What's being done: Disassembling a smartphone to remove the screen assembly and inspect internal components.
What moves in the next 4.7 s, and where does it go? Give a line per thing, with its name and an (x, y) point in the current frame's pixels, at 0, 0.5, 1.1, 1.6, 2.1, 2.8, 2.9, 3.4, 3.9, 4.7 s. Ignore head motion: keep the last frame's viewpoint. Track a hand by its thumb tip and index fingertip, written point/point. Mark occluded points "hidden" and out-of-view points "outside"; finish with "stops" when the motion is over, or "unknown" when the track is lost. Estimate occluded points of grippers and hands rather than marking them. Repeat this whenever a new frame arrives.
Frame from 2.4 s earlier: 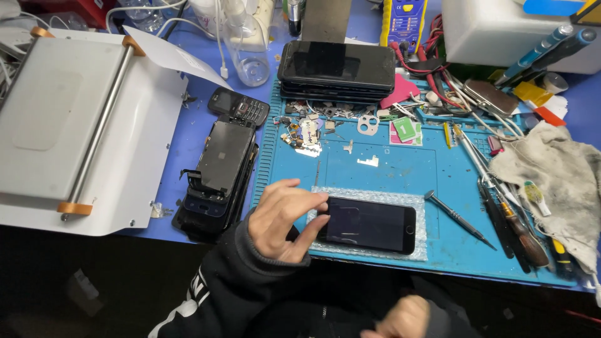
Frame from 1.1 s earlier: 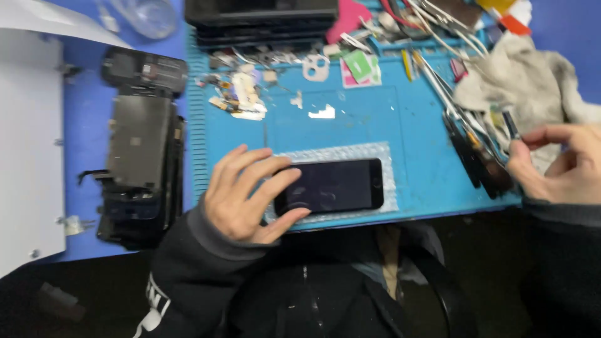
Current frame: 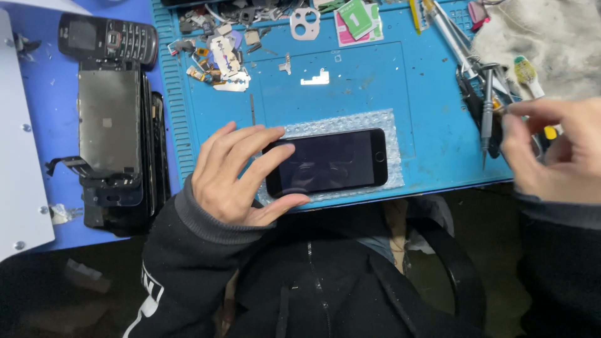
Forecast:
left hand: (307, 197)/(282, 148) (305, 201)/(276, 138) (302, 213)/(267, 132) (300, 214)/(264, 138) (304, 220)/(267, 143) (299, 219)/(241, 118) (300, 220)/(237, 116) (296, 211)/(275, 143) unknown
right hand: (511, 121)/(522, 103) (409, 173)/(414, 161) (371, 192)/(355, 139) (387, 188)/(365, 139) (408, 197)/(400, 160) (403, 187)/(396, 154) (402, 189)/(396, 153) (400, 189)/(393, 152) (406, 188)/(396, 150) (407, 194)/(396, 160)

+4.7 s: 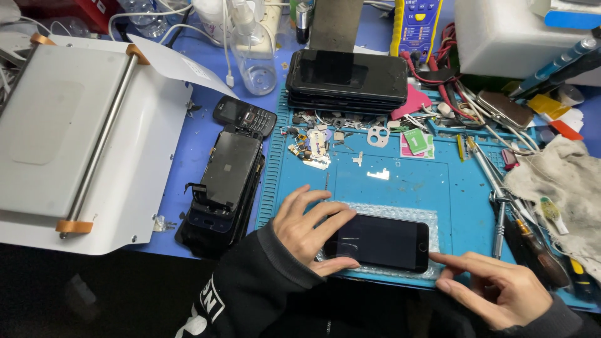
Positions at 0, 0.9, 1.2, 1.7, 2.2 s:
left hand: (356, 267)/(350, 213) (356, 265)/(349, 210) (357, 269)/(351, 208) (358, 262)/(354, 210) (371, 269)/(372, 196)
right hand: (444, 288)/(434, 256) (455, 291)/(441, 266) (457, 293)/(443, 266) (452, 290)/(438, 264) (450, 289)/(437, 263)

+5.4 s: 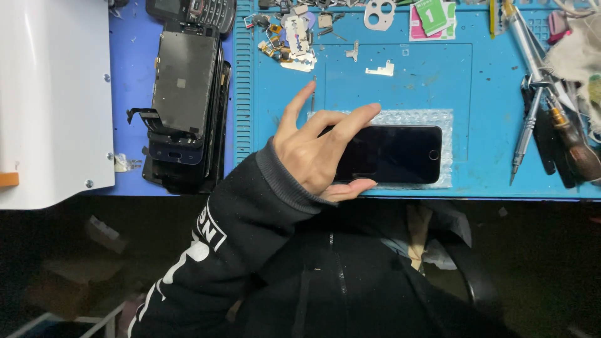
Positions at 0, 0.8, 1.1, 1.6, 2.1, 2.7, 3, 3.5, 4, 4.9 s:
left hand: (375, 183)/(365, 109) (376, 188)/(365, 130) (375, 188)/(363, 128) (374, 184)/(363, 129) (375, 185)/(367, 128) (351, 188)/(336, 111) (350, 188)/(334, 113) (352, 190)/(332, 114) (353, 191)/(332, 113) (353, 193)/(325, 116)

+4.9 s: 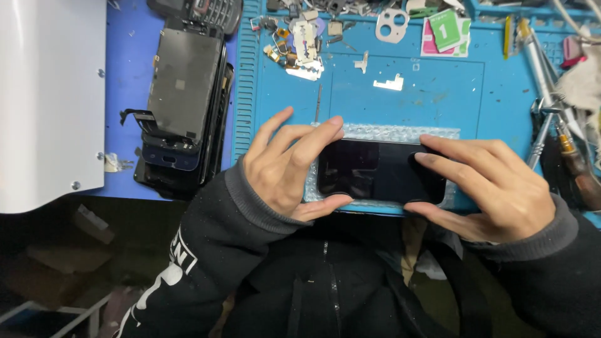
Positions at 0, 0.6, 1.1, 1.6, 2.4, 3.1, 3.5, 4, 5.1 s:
black iPhone screen assembly: (381, 172) (380, 170) (377, 176) (377, 177) (385, 186) (391, 184) (389, 184) (388, 179) (419, 141)
left hand: (353, 200)/(330, 122) (352, 200)/(330, 125) (352, 203)/(331, 129) (351, 205)/(329, 132) (340, 216)/(329, 152) (349, 216)/(340, 164) (361, 211)/(373, 153) (364, 204)/(353, 140) (348, 164)/(359, 156)
right hand: (418, 204)/(426, 155) (416, 206)/(424, 157) (415, 212)/(422, 163) (414, 210)/(422, 163) (433, 209)/(437, 163) (441, 206)/(446, 153) (432, 209)/(430, 158) (434, 208)/(432, 158) (497, 138)/(495, 124)

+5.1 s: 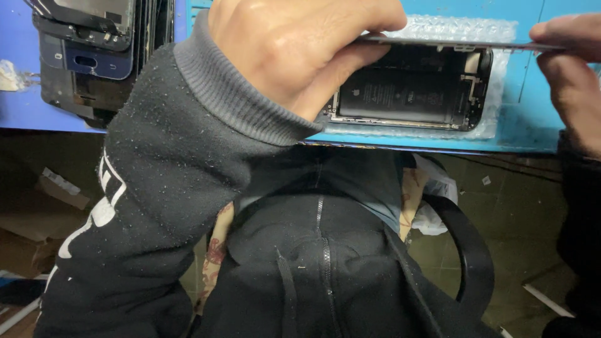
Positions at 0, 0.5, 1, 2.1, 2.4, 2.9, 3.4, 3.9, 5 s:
black iPhone screen assembly: (453, 44) (467, 26) (464, 31) (456, 32) (450, 36) (444, 40) (438, 41) stops
left hand: (355, 55)/(375, 30) (339, 35)/(378, 3) (336, 26)/(353, 2) (332, 34)/outside (324, 36)/outside (320, 32)/outside (330, 36)/(358, 5) (335, 37)/(356, 17) (339, 37)/(367, 2)
right hand: (542, 60)/(543, 39) (560, 67)/(584, 29) (561, 55)/(581, 21) unknown

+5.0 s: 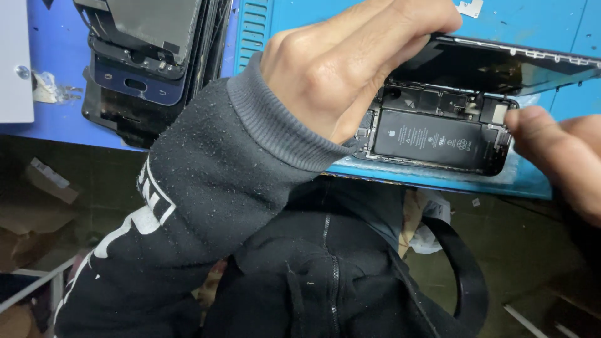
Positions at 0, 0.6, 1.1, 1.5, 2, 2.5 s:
black iPhone screen assembly: (496, 66) (498, 56) (502, 53) (502, 55) (492, 57) (487, 53)
left hand: (391, 50)/(433, 21) (366, 56)/(429, 20) (356, 56)/(422, 21) (349, 57)/(411, 24) (352, 60)/(427, 23) (348, 63)/(426, 15)
right hand: (511, 155)/(514, 143) (494, 119)/(508, 110) (490, 117)/(510, 102) (502, 120)/(502, 111) (511, 122)/(499, 123) (516, 143)/(513, 136)

